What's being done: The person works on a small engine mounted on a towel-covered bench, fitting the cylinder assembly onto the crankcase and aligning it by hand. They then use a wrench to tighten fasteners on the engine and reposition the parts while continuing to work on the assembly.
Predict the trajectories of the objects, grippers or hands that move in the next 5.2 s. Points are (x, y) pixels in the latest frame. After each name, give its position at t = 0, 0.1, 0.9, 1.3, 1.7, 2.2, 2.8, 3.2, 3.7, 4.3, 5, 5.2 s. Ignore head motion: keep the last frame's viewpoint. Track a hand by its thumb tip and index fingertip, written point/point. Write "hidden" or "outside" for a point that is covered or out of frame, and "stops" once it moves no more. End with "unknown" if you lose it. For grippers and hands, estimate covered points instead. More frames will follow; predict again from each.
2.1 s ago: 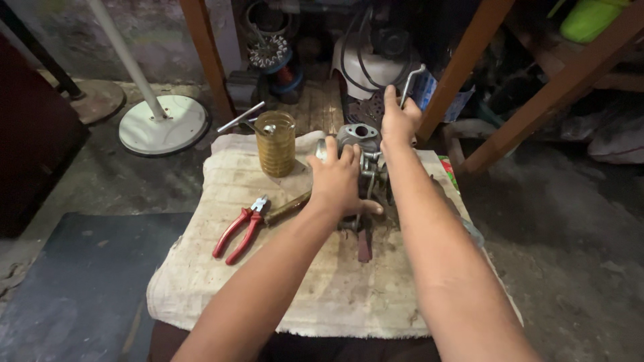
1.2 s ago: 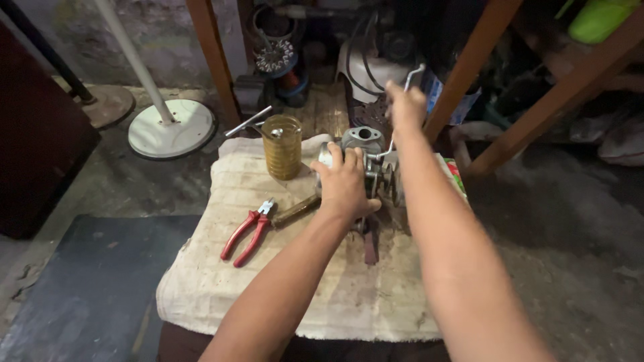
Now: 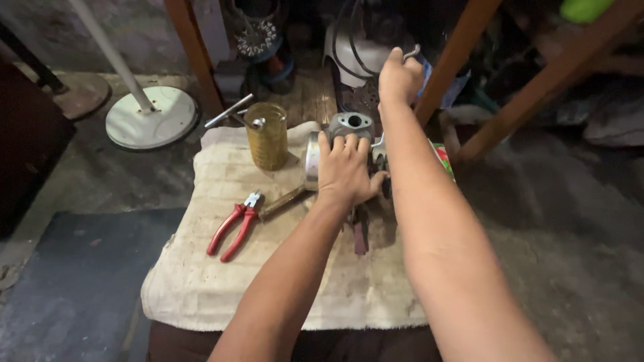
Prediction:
silver offset ring wrench: (395, 90) (397, 90) (382, 89) (388, 90) (396, 95) (396, 94) (399, 99) (395, 108) (388, 152) (362, 182) (365, 181) (359, 202)
left hand: (386, 177)/(361, 147) (385, 177)/(363, 143) (374, 166)/(347, 139) (377, 169)/(350, 141) (352, 174)/(346, 137) (355, 173)/(342, 136) (353, 170)/(340, 135) (349, 170)/(337, 134) stops
right hand: (396, 46)/(391, 65) (396, 46)/(392, 66) (379, 42)/(372, 63) (389, 45)/(382, 65) (398, 51)/(390, 71) (398, 51)/(395, 68) (400, 61)/(396, 76) (394, 75)/(390, 89) (387, 127)/(381, 148) (343, 213)/(348, 210) (349, 219)/(354, 216) (335, 214)/(353, 208)

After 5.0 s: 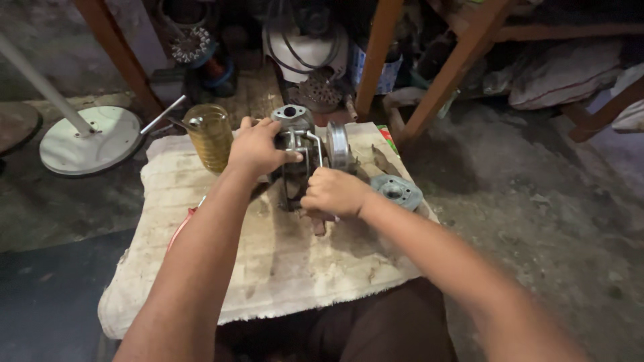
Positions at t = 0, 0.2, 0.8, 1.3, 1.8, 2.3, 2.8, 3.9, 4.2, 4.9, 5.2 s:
silver offset ring wrench: (321, 170) (315, 189) (349, 118) (343, 114) (350, 102) (341, 96) (324, 101) (337, 124) (332, 176) (333, 221) (336, 206)
right hand: (311, 209)/(315, 205) (293, 205)/(310, 196) (388, 68)/(366, 76) (358, 63)/(354, 73) (361, 65)/(351, 67) (349, 66)/(336, 55) (314, 71)/(314, 64) (328, 112)/(328, 126) (326, 187)/(325, 181) (335, 228)/(331, 222) (341, 189)/(334, 181)

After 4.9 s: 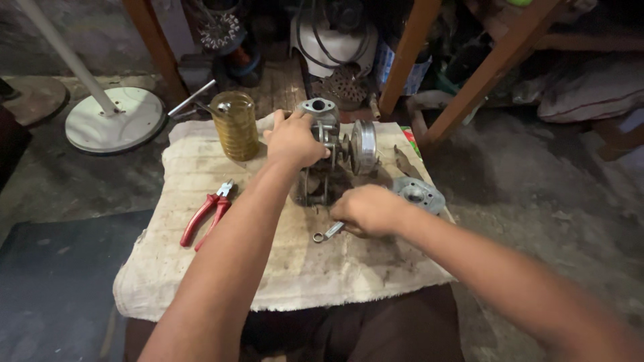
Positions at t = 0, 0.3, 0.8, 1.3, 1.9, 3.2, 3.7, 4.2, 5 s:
silver offset ring wrench: (347, 220) (352, 205) (346, 206) stops
left hand: (326, 156)/(313, 122) (325, 157)/(314, 123) (325, 162)/(316, 126) (327, 162)/(319, 125) (326, 162)/(314, 127) (330, 161)/(316, 128) (293, 139)/(283, 121) (300, 144)/(288, 112) (292, 122)/(293, 128)
right hand: (349, 228)/(345, 221) (358, 188)/(352, 180) (338, 135)/(337, 127) (362, 138)/(360, 123) (364, 132)/(365, 118) (368, 121)/(366, 127) (369, 124)/(365, 119) (374, 123)/(366, 129) (372, 122)/(365, 130)

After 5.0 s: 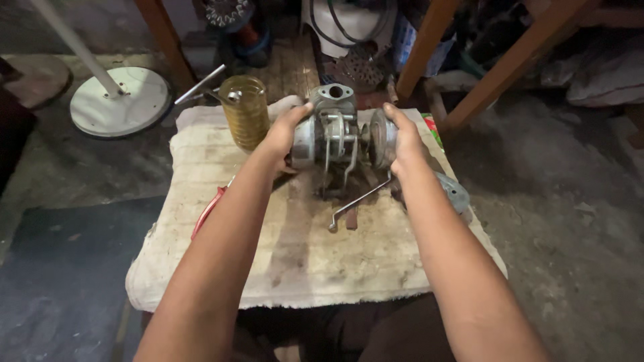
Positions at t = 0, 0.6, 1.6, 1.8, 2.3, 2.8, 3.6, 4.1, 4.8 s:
left hand: (305, 107)/(304, 113) (300, 109)/(306, 105) (299, 108)/(303, 101) (304, 107)/(308, 122) (298, 111)/(300, 104) (301, 119)/(297, 96) (325, 117)/(326, 103) (322, 122)/(319, 109) (317, 128)/(322, 111)
right hand: (389, 107)/(380, 116) (387, 105)/(377, 115) (387, 104)/(377, 112) (388, 104)/(378, 114) (388, 105)/(377, 115) (390, 105)/(382, 113) (356, 119)/(355, 106) (351, 119)/(349, 107) (359, 117)/(355, 102)

